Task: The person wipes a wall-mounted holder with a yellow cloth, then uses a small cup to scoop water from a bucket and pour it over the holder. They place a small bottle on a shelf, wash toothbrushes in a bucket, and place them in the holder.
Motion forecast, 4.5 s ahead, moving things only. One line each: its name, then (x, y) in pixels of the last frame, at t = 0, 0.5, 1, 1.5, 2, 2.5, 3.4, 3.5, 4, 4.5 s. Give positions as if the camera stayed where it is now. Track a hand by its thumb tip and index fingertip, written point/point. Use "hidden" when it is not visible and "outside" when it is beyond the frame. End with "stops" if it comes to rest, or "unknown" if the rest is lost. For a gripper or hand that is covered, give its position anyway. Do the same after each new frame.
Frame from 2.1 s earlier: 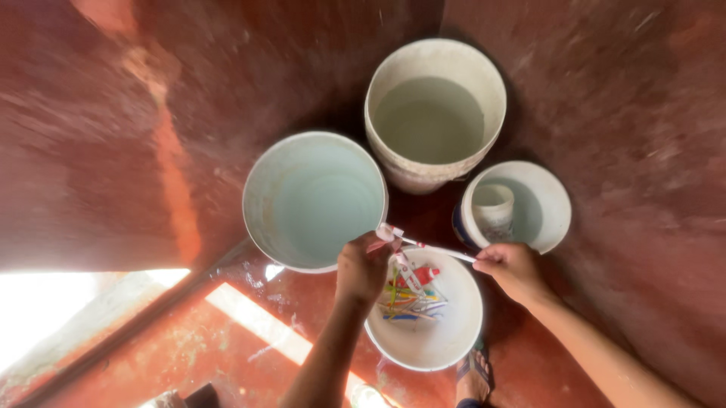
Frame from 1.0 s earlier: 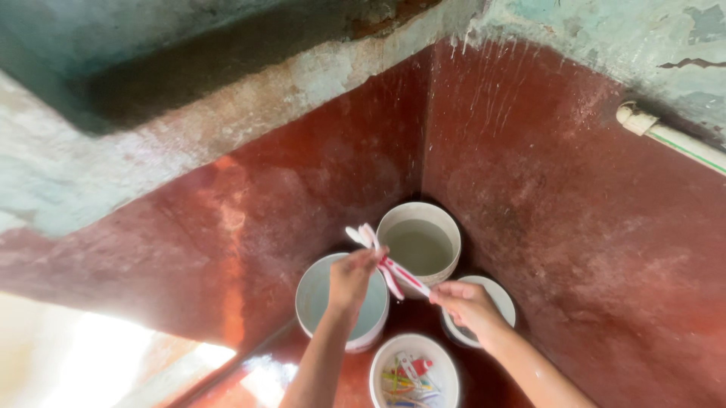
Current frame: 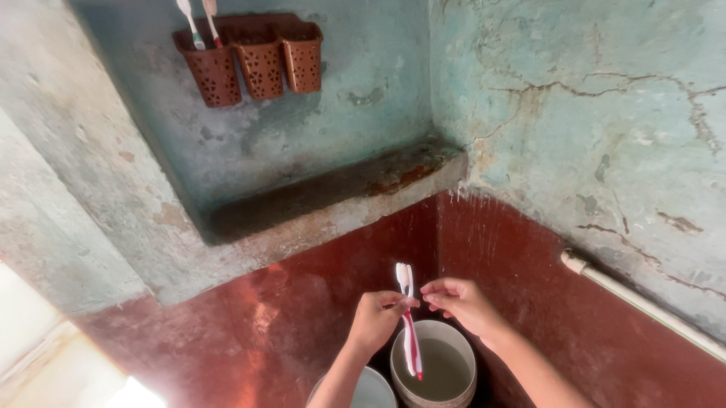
red and white toothbrush: (412, 329) (431, 323) (382, 251) (349, 159) (242, 46) outside outside outside (191, 2) (199, 14)
pale pink toothbrush with dark red grip: (407, 323) (424, 320) (377, 256) (282, 171) (174, 57) outside outside outside outside (176, 5)
left hand: (409, 301)/(413, 303) (426, 295)/(429, 303) (377, 242)/(383, 244) (282, 156)/(286, 158) (170, 32)/(172, 30) outside outside outside (150, 1)/(152, 2) (166, 9)/(168, 9)
right hand: (431, 297)/(424, 294) (432, 294)/(427, 291) (386, 233)/(380, 234) (346, 137)/(345, 138) (239, 16)/(245, 19) outside outside outside outside (195, 2)/(198, 4)

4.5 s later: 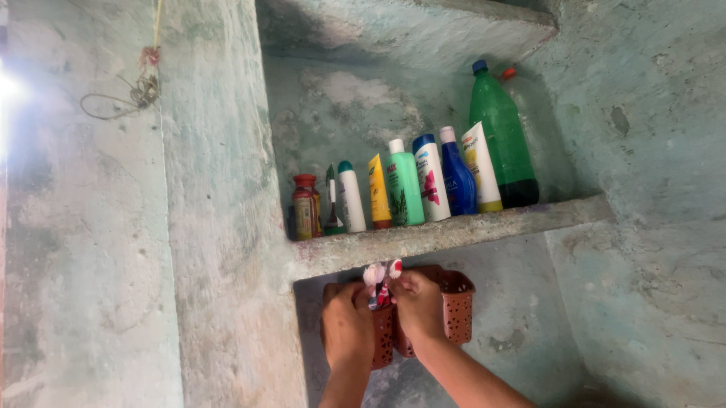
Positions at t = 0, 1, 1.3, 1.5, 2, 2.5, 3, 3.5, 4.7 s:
red and white toothbrush: (387, 288) (387, 271) (387, 271) (387, 271) (387, 271) (387, 271) (387, 271) (387, 271) hidden
left hand: (364, 290)/(361, 287) (369, 296)/(348, 286) (406, 290)/(388, 279) (469, 291)/(449, 280) (723, 344)/(683, 322) outside outside outside outside
right hand: (388, 278)/(386, 278) (414, 286)/(414, 283) (449, 275)/(445, 273) (504, 274)/(498, 271) (700, 297)/(675, 297) outside outside outside outside

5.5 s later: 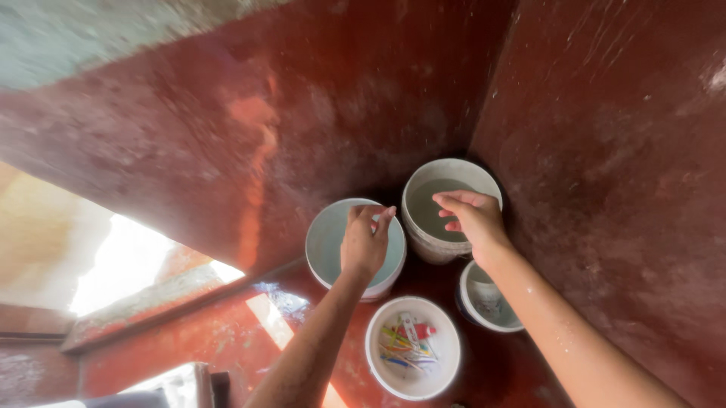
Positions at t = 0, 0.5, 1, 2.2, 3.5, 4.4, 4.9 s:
lime green toothbrush: (395, 337) (395, 337) (395, 337) (395, 337) (395, 337) (395, 337) (432, 306)
left hand: (392, 211)/(386, 216) (410, 271)/(402, 273) (395, 296)/(388, 297) (388, 289)/(384, 293) (416, 354)/(420, 344) (435, 344)/(435, 335) (438, 345)/(440, 334)
right hand: (439, 199)/(437, 198) (450, 267)/(447, 268) (436, 307)/(431, 307) (447, 324)/(443, 321) (459, 352)/(455, 349) (450, 333)/(446, 324) (448, 330)/(446, 323)

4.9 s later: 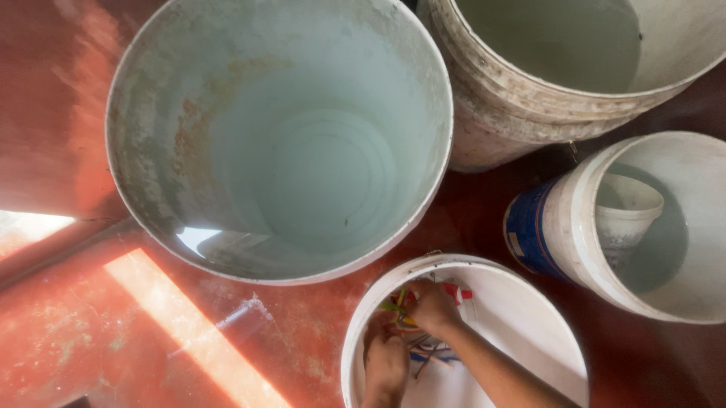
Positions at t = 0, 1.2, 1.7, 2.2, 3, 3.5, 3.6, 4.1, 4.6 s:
lime green toothbrush: (400, 304) (424, 295) outside (402, 362) (402, 362) (427, 301) (436, 299) (452, 321) outside
left hand: (392, 336)/(393, 314) (374, 343)/(378, 328) outside/(354, 357) (337, 400)/(338, 353) (397, 292)/(399, 280) (390, 316)/(389, 307) (402, 316)/(403, 314) (395, 332)/(395, 329) (298, 402)/(295, 394)
right hand: (407, 302)/(403, 289) (425, 319)/(423, 280) outside/(457, 368) outside/(451, 366) (440, 314)/(432, 309) (419, 339)/(413, 337) (421, 341)/(409, 331) (421, 378)/(404, 366) outside/(400, 407)

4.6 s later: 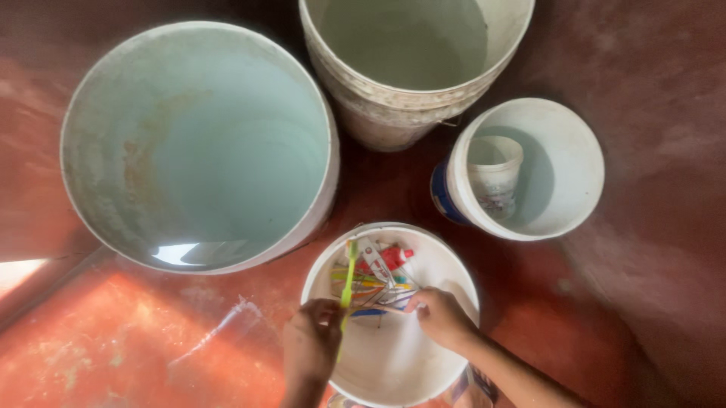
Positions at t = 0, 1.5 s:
lime green toothbrush: (348, 282) (379, 263)
left hand: (339, 310)/(336, 308) (364, 294)/(367, 289)
right hand: (422, 309)/(410, 310) (440, 309)/(432, 308)

